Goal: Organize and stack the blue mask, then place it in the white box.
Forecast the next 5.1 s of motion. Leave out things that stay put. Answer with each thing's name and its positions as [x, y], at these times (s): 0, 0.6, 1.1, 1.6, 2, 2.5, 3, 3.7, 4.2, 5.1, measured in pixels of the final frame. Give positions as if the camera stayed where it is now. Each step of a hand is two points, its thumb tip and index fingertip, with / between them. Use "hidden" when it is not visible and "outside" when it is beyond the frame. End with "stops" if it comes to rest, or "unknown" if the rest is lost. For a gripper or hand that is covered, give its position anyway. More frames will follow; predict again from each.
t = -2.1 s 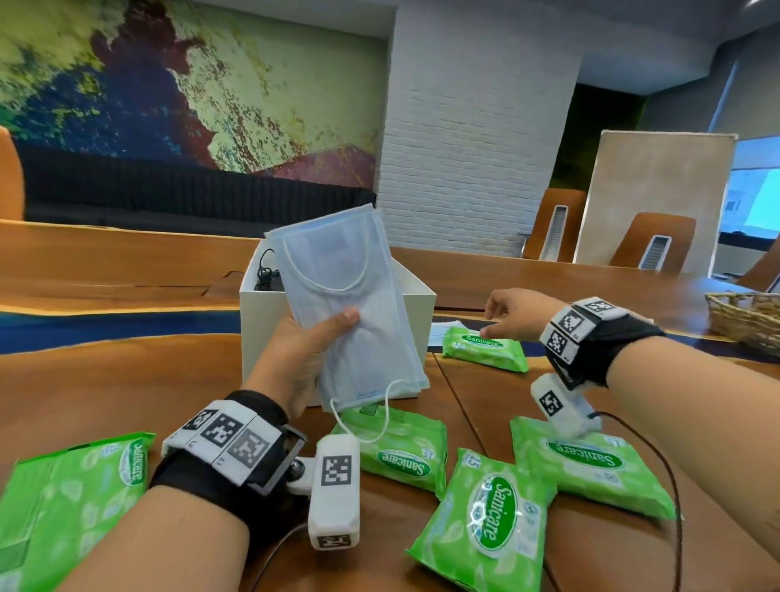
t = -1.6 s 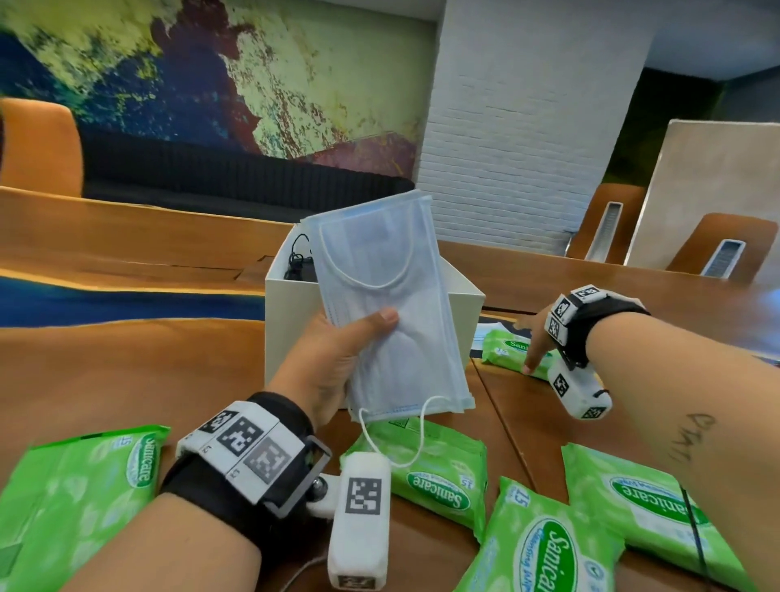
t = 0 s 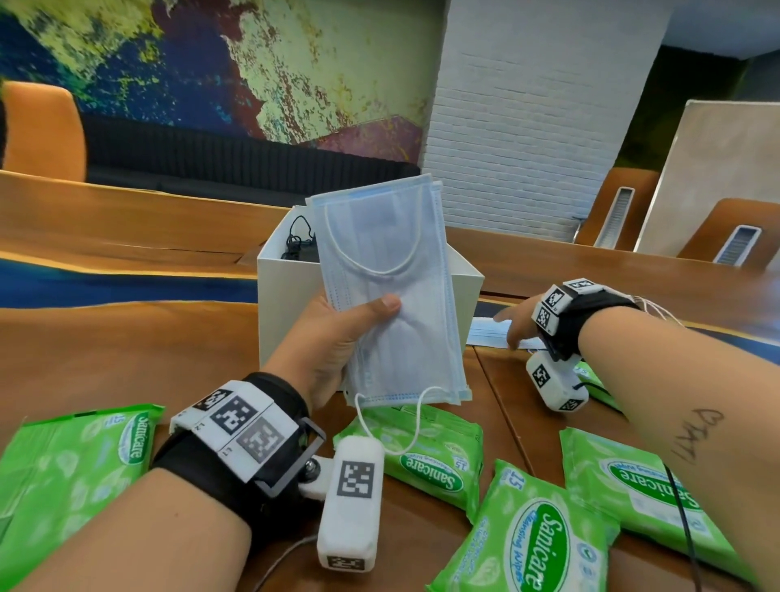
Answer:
stack of blue face masks: [390, 290] [389, 291] [398, 289] [440, 271] [415, 323] [436, 344] [428, 341] [430, 306] [401, 192] [369, 259]
single blue face mask: [502, 333] [504, 347] [544, 263] [531, 301] [495, 332] hidden hidden hidden hidden hidden
left hand: [398, 305]/[399, 278] [396, 303]/[394, 271] [413, 295]/[402, 267] [447, 269]/[451, 241] [423, 313]/[417, 287] [473, 331]/[438, 270] [491, 357]/[471, 300] [410, 268]/[408, 254] [354, 185]/[347, 172] [300, 233]/[327, 234]
right hand: [512, 344]/[501, 312] [510, 360]/[515, 328] [548, 285]/[547, 273] [511, 336]/[498, 317] [488, 372]/[470, 334] [450, 356]/[467, 308] [429, 355]/[443, 308] [481, 330]/[464, 300] [483, 245]/[481, 236] [435, 253]/[430, 249]

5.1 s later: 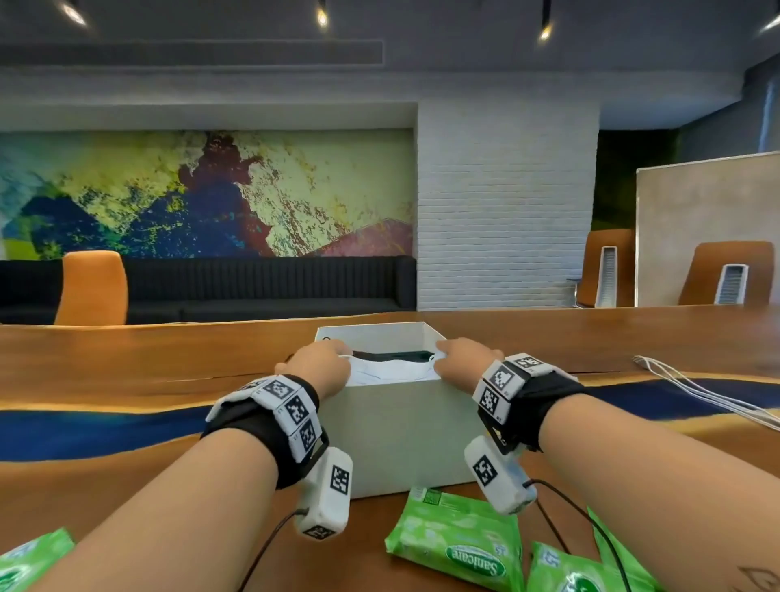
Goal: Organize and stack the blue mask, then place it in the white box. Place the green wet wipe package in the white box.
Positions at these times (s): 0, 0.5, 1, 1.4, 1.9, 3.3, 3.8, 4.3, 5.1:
green wet wipe package: [575, 577] [575, 577] [575, 577] [575, 577] [575, 577] [474, 392] [382, 329] [355, 363] [350, 371]
left hand: [333, 359]/[352, 355] [364, 363]/[334, 365] [346, 342]/[347, 345] [411, 395]/[408, 403] [511, 580]/[488, 591] [425, 347]/[434, 373] [325, 362]/[334, 373] [311, 368]/[320, 353] [307, 361]/[296, 360]
right hand: [443, 359]/[439, 354] [414, 360]/[432, 366] [425, 330]/[435, 348] [520, 454]/[518, 441] outside/[637, 574] [501, 412]/[487, 387] [393, 326]/[392, 318] [365, 349]/[379, 352] [424, 349]/[419, 345]

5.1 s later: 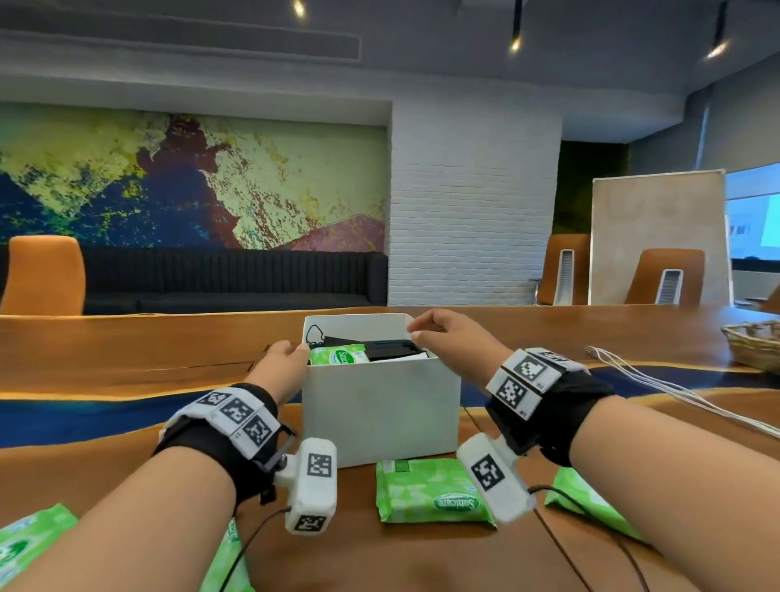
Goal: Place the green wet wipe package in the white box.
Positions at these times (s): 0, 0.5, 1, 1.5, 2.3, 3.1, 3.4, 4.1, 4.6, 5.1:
green wet wipe package: [591, 503] [591, 503] [628, 508] [627, 503] [596, 406] [430, 320] [403, 325] [388, 351] stops
green wet wipe package: [433, 492] [433, 492] [441, 495] [445, 492] [447, 484] [303, 286] [301, 288] [315, 309] [325, 311] [352, 282]
left hand: [301, 343]/[288, 344] [410, 399]/[399, 412] [488, 490]/[459, 467] [457, 524]/[459, 461] [453, 517]/[439, 462] [313, 281]/[323, 285] [283, 256]/[318, 275] [297, 275]/[330, 296] [308, 274]/[337, 301] [328, 243]/[346, 277]
right hand: [412, 331]/[406, 329] [555, 434]/[558, 427] [613, 521]/[617, 472] [608, 505]/[600, 444] [567, 393]/[574, 380] [438, 303]/[437, 306] [405, 318]/[412, 322] [403, 349]/[411, 350] [391, 315]/[397, 309] [372, 289]/[364, 291]

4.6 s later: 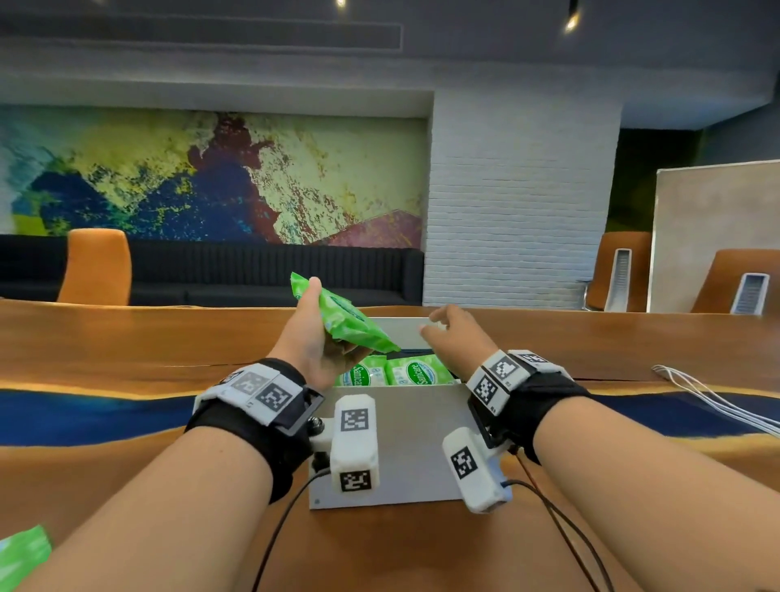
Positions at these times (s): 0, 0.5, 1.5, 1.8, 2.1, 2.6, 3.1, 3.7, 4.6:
green wet wipe package: [342, 317] [373, 285] [354, 360] [353, 361] [356, 360] [359, 364] [353, 355] stops
left hand: [322, 274]/[357, 306] [344, 238]/[366, 278] [324, 354]/[328, 349] [325, 361]/[335, 342] [319, 364]/[323, 348] [326, 364]/[323, 374] [281, 334]/[283, 336] [153, 496]/[140, 498] [210, 519]/[182, 518]
right hand: [420, 324]/[427, 317] [396, 295]/[386, 297] [367, 377]/[379, 375] [370, 376]/[377, 373] [379, 373]/[374, 357] [380, 365]/[372, 359] [382, 330]/[368, 326] [228, 546]/[267, 553] [231, 570]/[245, 570]

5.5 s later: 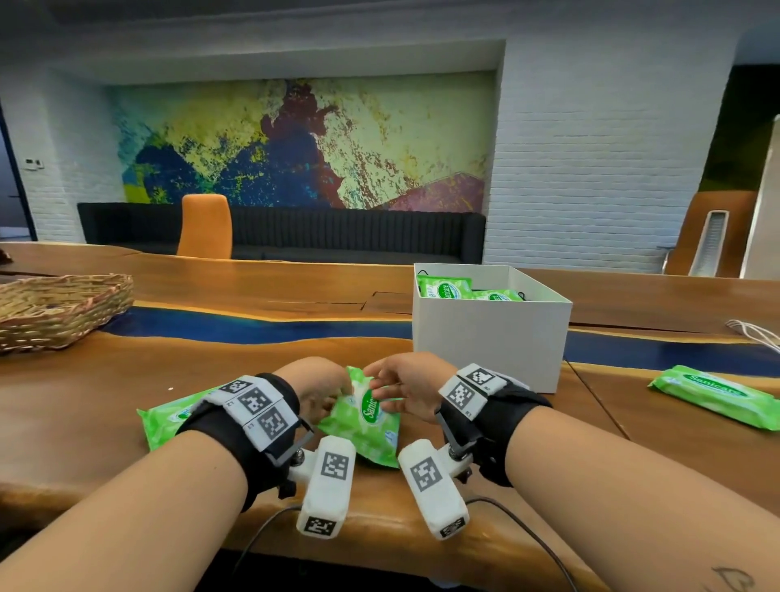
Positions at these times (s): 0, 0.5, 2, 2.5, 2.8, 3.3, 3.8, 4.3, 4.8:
green wet wipe package: [717, 395] [717, 395] [717, 395] [717, 395] [717, 395] [717, 395] [709, 385] [703, 387] [640, 297]
green wet wipe package: [363, 416] [391, 419] [505, 284] [500, 288] [512, 287] stops
left hand: [346, 396]/[352, 394] [380, 409]/[359, 365] [454, 292]/[452, 291] [462, 292]/[452, 283] [467, 289]/[457, 289] [525, 294]/[514, 298] [524, 299]/[513, 295] [522, 301]/[511, 298] [541, 269]/[532, 263]
right hand: [385, 377]/[365, 378] [393, 407]/[410, 398] [528, 285]/[526, 287] [504, 298]/[513, 296] [521, 262]/[528, 251] [684, 343]/[712, 347] [700, 389]/[728, 371] [698, 407]/[720, 391] [622, 329]/[625, 269]

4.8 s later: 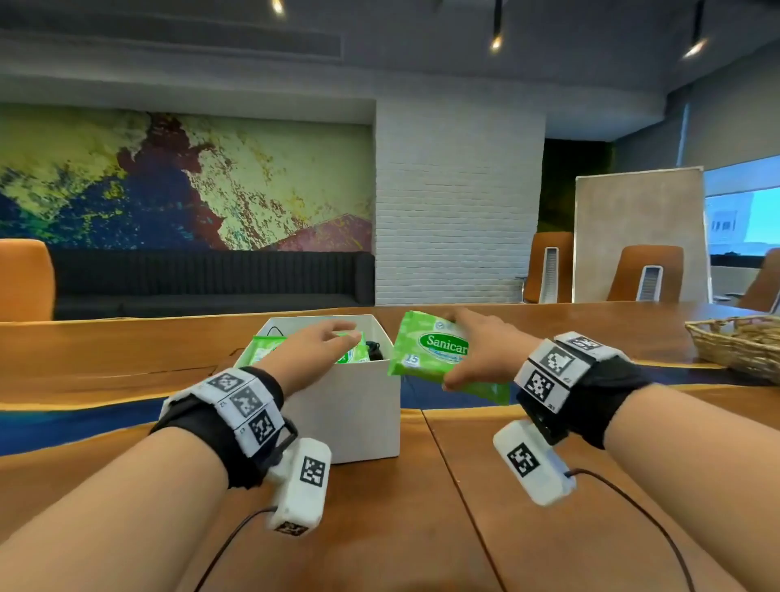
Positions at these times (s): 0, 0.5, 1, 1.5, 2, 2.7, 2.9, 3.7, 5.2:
green wet wipe package: [448, 354] [320, 298] [260, 302] [369, 308] [380, 318] [370, 335] [372, 337] [370, 333] [347, 351]
left hand: [360, 331]/[359, 322] [308, 298]/[297, 273] [250, 298]/[235, 283] [346, 299]/[343, 270] [358, 344]/[354, 338] [350, 352]/[357, 336] [350, 353]/[357, 336] [264, 327]/[277, 332] outside
right hand: [439, 387]/[443, 323] [349, 325]/[372, 268] [364, 375]/[372, 369] [385, 302]/[397, 288] [386, 317]/[406, 309] [371, 345]/[382, 330] [376, 352]/[370, 323] [360, 335]/[375, 314] outside/[11, 537]

